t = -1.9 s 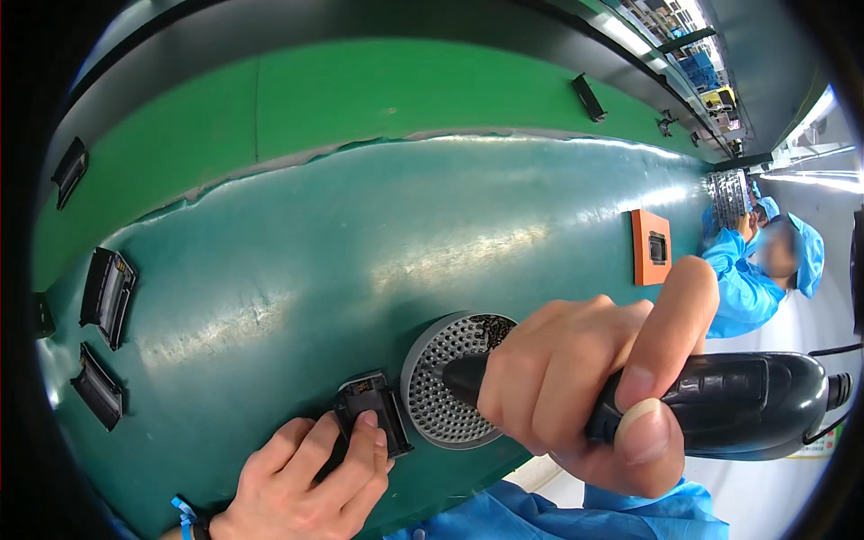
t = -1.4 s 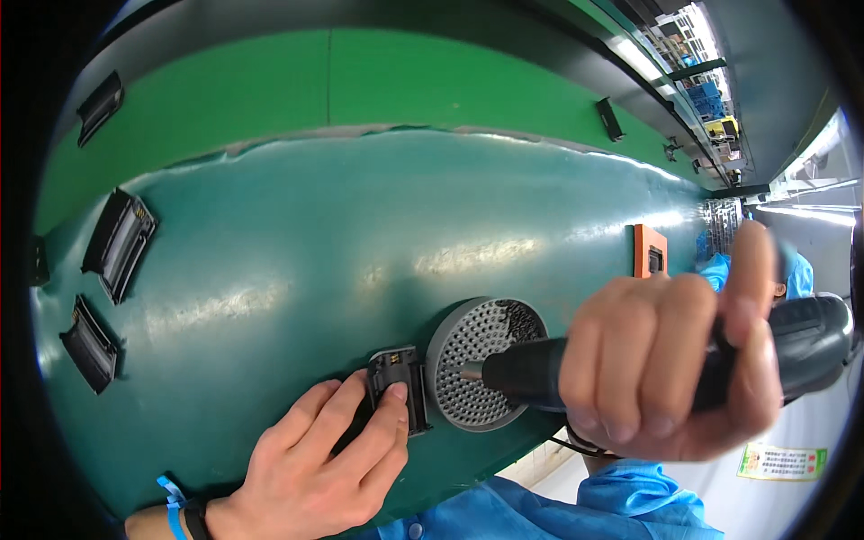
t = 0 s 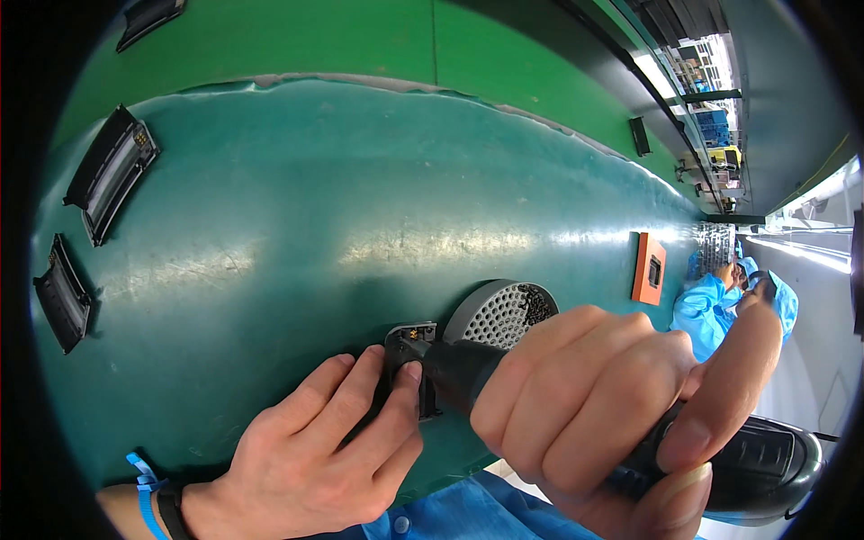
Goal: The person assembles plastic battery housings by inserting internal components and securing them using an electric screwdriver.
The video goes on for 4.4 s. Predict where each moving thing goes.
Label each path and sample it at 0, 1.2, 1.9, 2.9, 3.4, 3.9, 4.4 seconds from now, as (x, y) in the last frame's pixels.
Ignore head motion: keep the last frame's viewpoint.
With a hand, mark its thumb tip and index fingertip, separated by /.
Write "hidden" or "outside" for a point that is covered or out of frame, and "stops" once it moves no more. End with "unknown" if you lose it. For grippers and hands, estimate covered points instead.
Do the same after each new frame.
black electric screwdriver: (614, 425) (588, 280) (588, 280) (710, 325) (709, 176) (652, 213) (627, 191)
black plastic battery housing: (410, 367) (384, 348) (384, 348) (346, 320) (344, 324) (355, 315) (361, 307)
right hand: (715, 483)/(740, 406) (566, 261)/(604, 230) unknown

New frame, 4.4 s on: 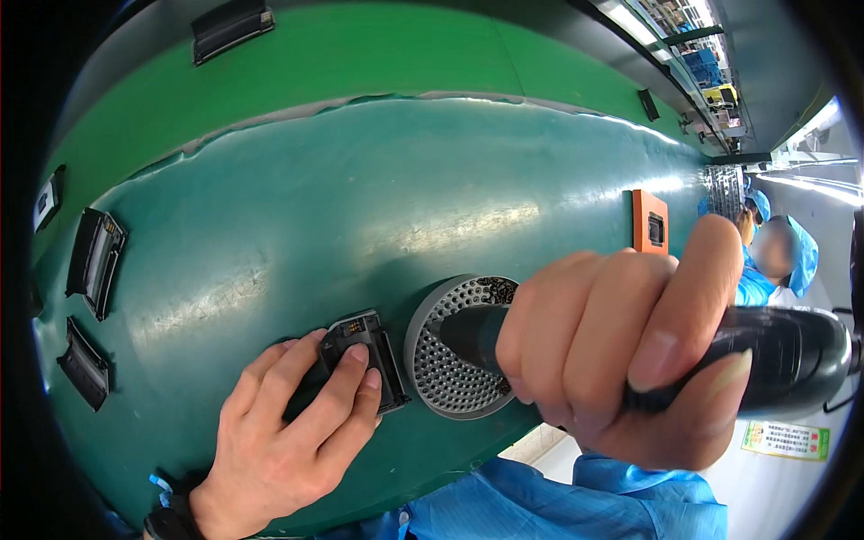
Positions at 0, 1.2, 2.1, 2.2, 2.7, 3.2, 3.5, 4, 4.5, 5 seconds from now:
black electric screwdriver: (648, 351) (541, 485) (461, 512) (425, 520) (417, 535) (589, 464) (611, 483) (623, 472) (616, 479) (507, 533)
black plastic battery housing: (362, 364) (370, 336) (376, 339) (365, 340) (363, 340) (359, 346) (360, 349) (360, 349) (360, 349) (374, 343)
left hand: (345, 405)/(358, 384) (358, 405)/(373, 367) (365, 413)/(373, 338) (361, 414)/(369, 339) (358, 400)/(381, 341) (381, 436)/(377, 395) (372, 434)/(361, 419) (374, 441)/(362, 428) (375, 439)/(360, 425) (357, 418)/(355, 382)
right hand: (771, 336)/(661, 307) (760, 444)/(687, 416) outside/(539, 483) outside/(517, 510) outside (769, 472)/(729, 438) (766, 493)/(728, 455) (769, 485)/(736, 448) (761, 497)/(728, 455) outside

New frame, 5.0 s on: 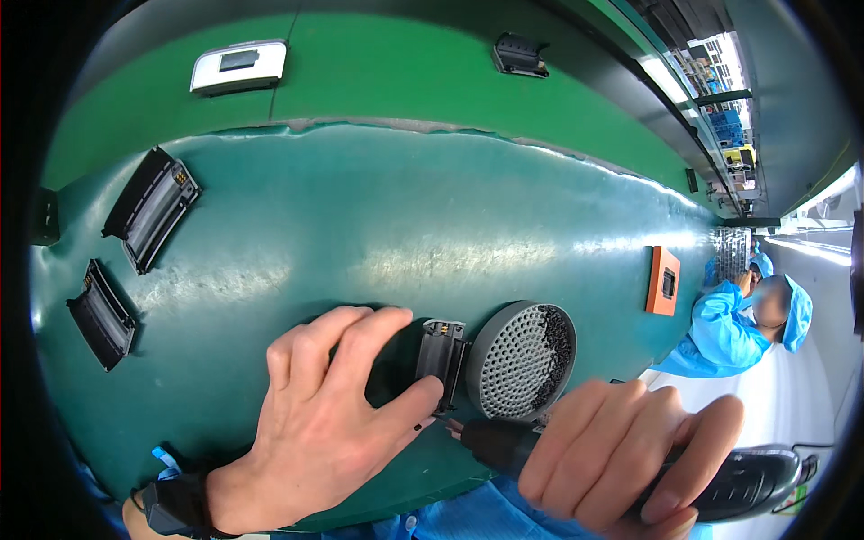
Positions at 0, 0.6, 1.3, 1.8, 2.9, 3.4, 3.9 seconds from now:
black electric screwdriver: (628, 475) (568, 488) (668, 414) (687, 389) (639, 451) (616, 440) (610, 440)
black plastic battery housing: (439, 362) (436, 360) (403, 360) (400, 368) (420, 361) (423, 360) hidden
left hand: (405, 431)/(418, 396) (403, 430)/(423, 391) (383, 419)/(391, 381) (380, 423)/(387, 393) (401, 420)/(413, 383) (406, 422)/(415, 385) unknown
right hand: outside/(686, 499) outside/(601, 537) (776, 446)/(761, 395) (696, 427)/(700, 394) (719, 512)/(724, 461) (692, 513)/(691, 456) (683, 513)/(684, 455)

